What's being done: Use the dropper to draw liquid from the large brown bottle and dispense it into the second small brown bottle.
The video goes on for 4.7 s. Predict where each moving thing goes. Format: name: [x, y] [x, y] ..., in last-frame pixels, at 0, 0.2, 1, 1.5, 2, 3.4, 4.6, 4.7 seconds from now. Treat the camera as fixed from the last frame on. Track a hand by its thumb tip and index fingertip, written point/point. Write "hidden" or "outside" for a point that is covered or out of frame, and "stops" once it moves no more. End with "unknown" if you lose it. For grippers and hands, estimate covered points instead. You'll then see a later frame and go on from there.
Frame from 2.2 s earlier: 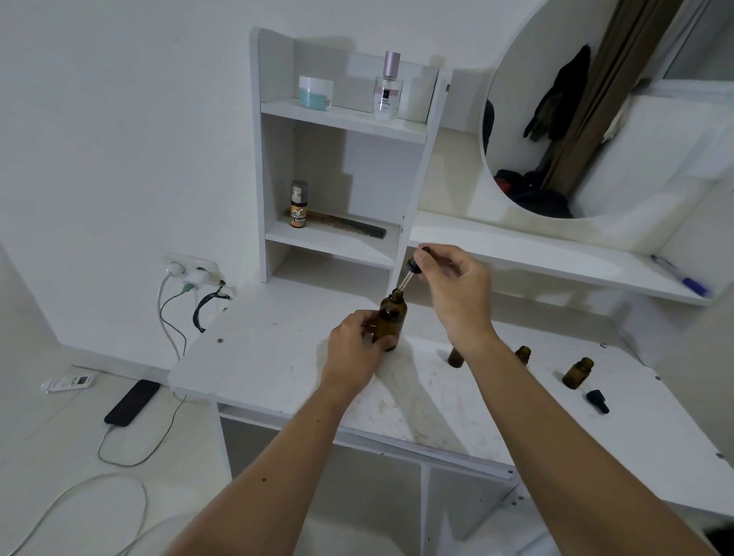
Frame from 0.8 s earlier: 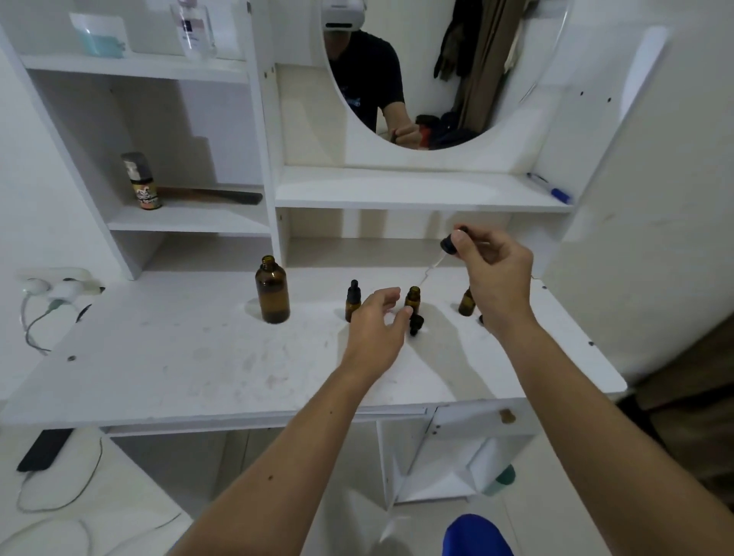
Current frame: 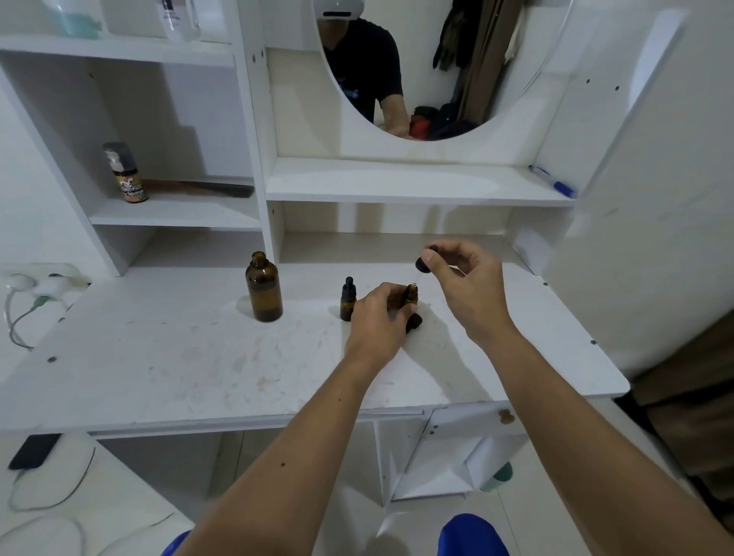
large glass dropper with black cap: [423, 265] [424, 268] [424, 241] [293, 217] [264, 215] [256, 230] [445, 247] [448, 247]
left hand: [408, 304]/[406, 295] [407, 305]/[404, 295] [396, 325]/[384, 305] [267, 335]/[248, 311] [269, 312]/[245, 285] [263, 310]/[251, 286] [391, 340]/[378, 316] [402, 336]/[388, 308]
right hand: [430, 255]/[428, 253] [428, 258]/[428, 259] [434, 226]/[437, 221] [299, 205]/[301, 197] [269, 204]/[270, 197] [256, 219]/[259, 214] [456, 234]/[458, 231] [460, 235]/[461, 232]

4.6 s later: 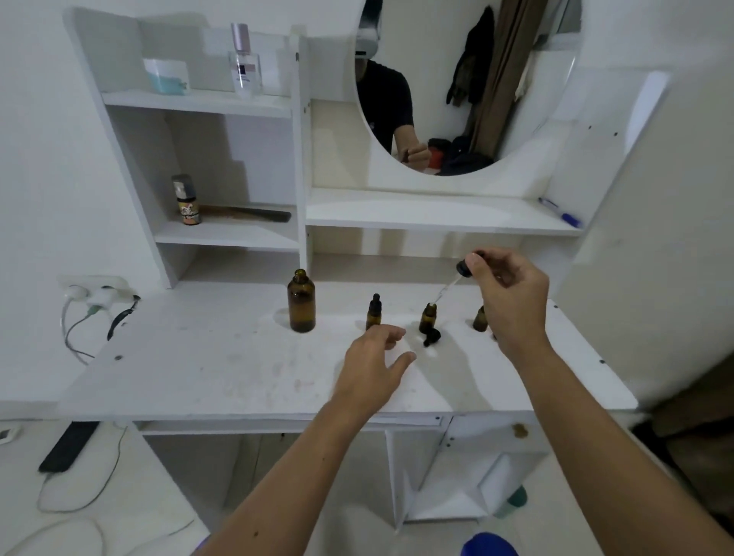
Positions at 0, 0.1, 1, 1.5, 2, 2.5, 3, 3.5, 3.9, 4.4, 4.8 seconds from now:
large glass dropper with black cap: [464, 268] [466, 268] [445, 280] [440, 281] [448, 275] [431, 264] [344, 247] [314, 229] [304, 255] [301, 274] [302, 271]
left hand: [413, 351]/[402, 329] [424, 348]/[411, 322] [424, 319]/[424, 311] [424, 320]/[425, 312] [424, 319]/[425, 310] [403, 331]/[404, 320] [306, 338]/[284, 316] [307, 319]/[286, 301] [305, 320]/[290, 301] [306, 319]/[288, 300] [307, 328]/[284, 317]
right hand: [474, 257]/[476, 255] [477, 258]/[478, 256] [451, 271]/[449, 274] [447, 270]/[444, 270] [457, 265]/[456, 261] [440, 255]/[440, 249] [350, 238]/[351, 229] [318, 218]/[320, 212] [304, 243]/[307, 239] [303, 263]/[305, 253] [377, 294]/[381, 282]

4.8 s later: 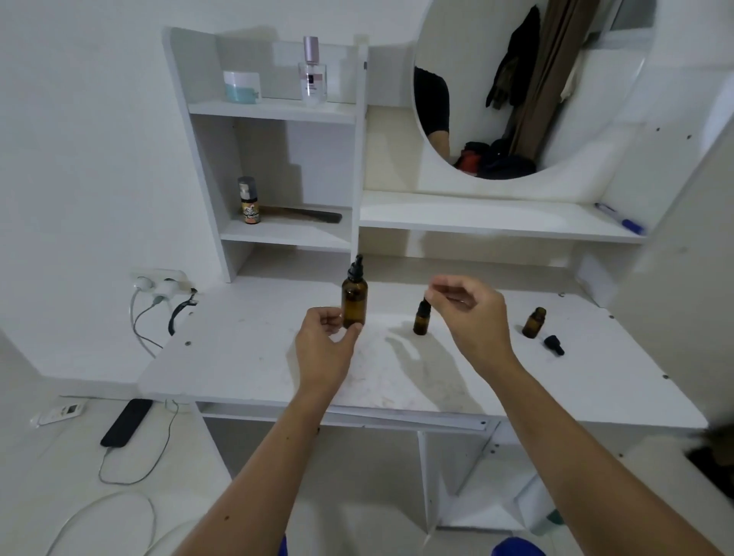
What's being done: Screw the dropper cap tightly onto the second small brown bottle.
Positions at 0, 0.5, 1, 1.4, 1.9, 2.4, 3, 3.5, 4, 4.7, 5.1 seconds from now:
small black dropper cap: [481, 339] [481, 339] [498, 341] [530, 332] [506, 303] [481, 309] stops
left hand: [359, 325]/[337, 313] [431, 344]/[420, 330] [446, 339]/[439, 325] [478, 333]/[461, 310] [476, 326]/[472, 313] stops
right hand: [430, 295]/[434, 283] [464, 341]/[485, 331] [493, 347]/[499, 337] [536, 340]/[533, 323] [520, 305]/[506, 295] [489, 308]/[484, 300] [484, 316]/[484, 299] [487, 311]/[487, 301] [482, 317]/[484, 309] [483, 315]/[482, 306] [484, 315]/[477, 306]

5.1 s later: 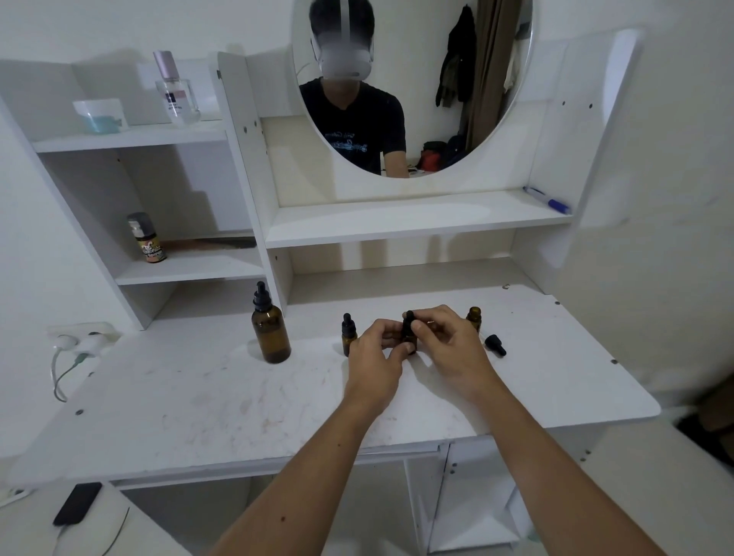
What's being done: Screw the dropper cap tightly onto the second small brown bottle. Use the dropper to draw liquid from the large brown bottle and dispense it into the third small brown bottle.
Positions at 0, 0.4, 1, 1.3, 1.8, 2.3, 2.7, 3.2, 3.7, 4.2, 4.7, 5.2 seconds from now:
large glass dropper with black cap: [262, 298] [262, 298] [262, 298] [262, 298] [262, 298] [262, 298] [262, 301] [261, 301] [268, 240] [394, 247] [512, 261] [507, 267]
left hand: [407, 343]/[404, 330] [404, 343]/[405, 330] [403, 343]/[405, 330] [402, 344]/[395, 324] [313, 378]/[301, 358] [284, 351]/[253, 326] [274, 351]/[262, 330] [274, 350]/[260, 328] [278, 352]/[262, 330] [286, 373]/[253, 350] [457, 368]/[440, 343] [479, 333]/[466, 313]
right hand: [415, 325]/[408, 316] [410, 325]/[410, 316] [407, 327]/[409, 317] [405, 329]/[408, 313] [379, 310]/[385, 287] [265, 289]/[265, 278] [264, 288]/[263, 291] [258, 290]/[257, 289] [275, 231]/[268, 224] [405, 239]/[400, 223] [526, 256]/[521, 244] [519, 263]/[512, 253]

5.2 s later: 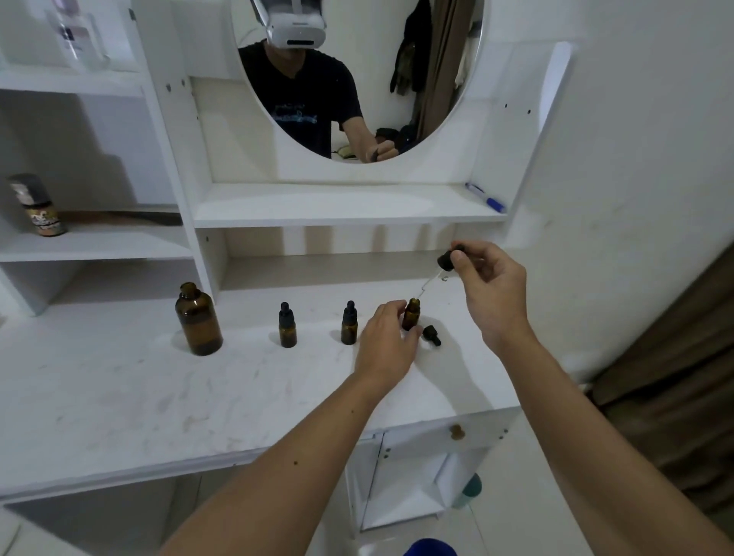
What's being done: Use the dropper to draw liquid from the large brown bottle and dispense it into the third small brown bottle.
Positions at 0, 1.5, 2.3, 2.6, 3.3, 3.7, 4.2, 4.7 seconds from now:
large glass dropper with black cap: [446, 261] [426, 256] [187, 222] [178, 236] [188, 238] [186, 277] [191, 279] [181, 250]
left hand: [417, 324]/[407, 304] [399, 340]/[384, 313] [200, 363]/[167, 338] [217, 344]/[185, 320] [204, 341]/[187, 322] stops
right hand: [457, 258]/[452, 248] [429, 250]/[434, 240] [201, 215]/[197, 200] [186, 228]/[183, 217] [197, 232]/[193, 219] [181, 265]/[179, 257] [189, 265]/[193, 268] [183, 235]/[186, 233]

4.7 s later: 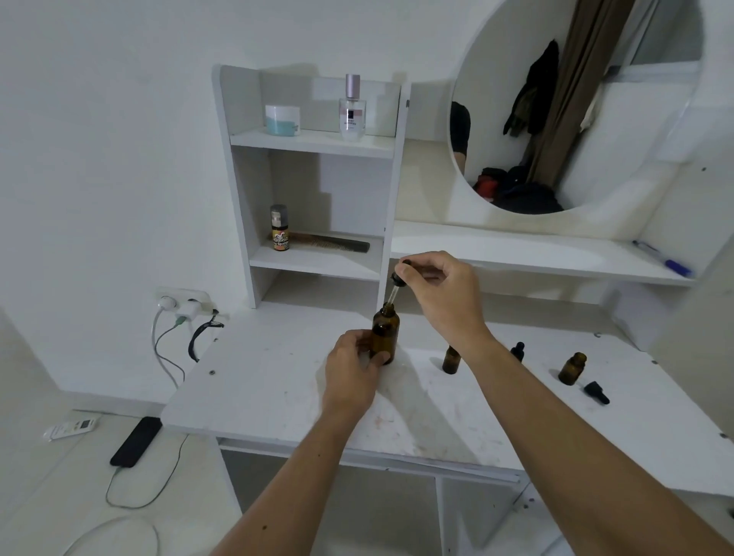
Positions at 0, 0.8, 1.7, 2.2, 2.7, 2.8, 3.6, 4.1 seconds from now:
large glass dropper with black cap: [399, 277] [533, 294] [650, 326] [618, 335] [613, 337] [613, 337] [635, 331] [603, 313]
left hand: [381, 353]/[371, 334] [413, 371]/[381, 350] [589, 383]/[561, 352] [581, 375]/[574, 360] [577, 375]/[572, 361] [578, 375]/[573, 361] [581, 377]/[567, 355] [546, 414]/[524, 381]
right hand: [404, 266]/[404, 264] [546, 287]/[546, 282] [663, 323]/[660, 318] [625, 327]/[625, 327] [622, 327]/[620, 330] [619, 327]/[619, 329] [643, 324]/[642, 320] [617, 306]/[616, 299]

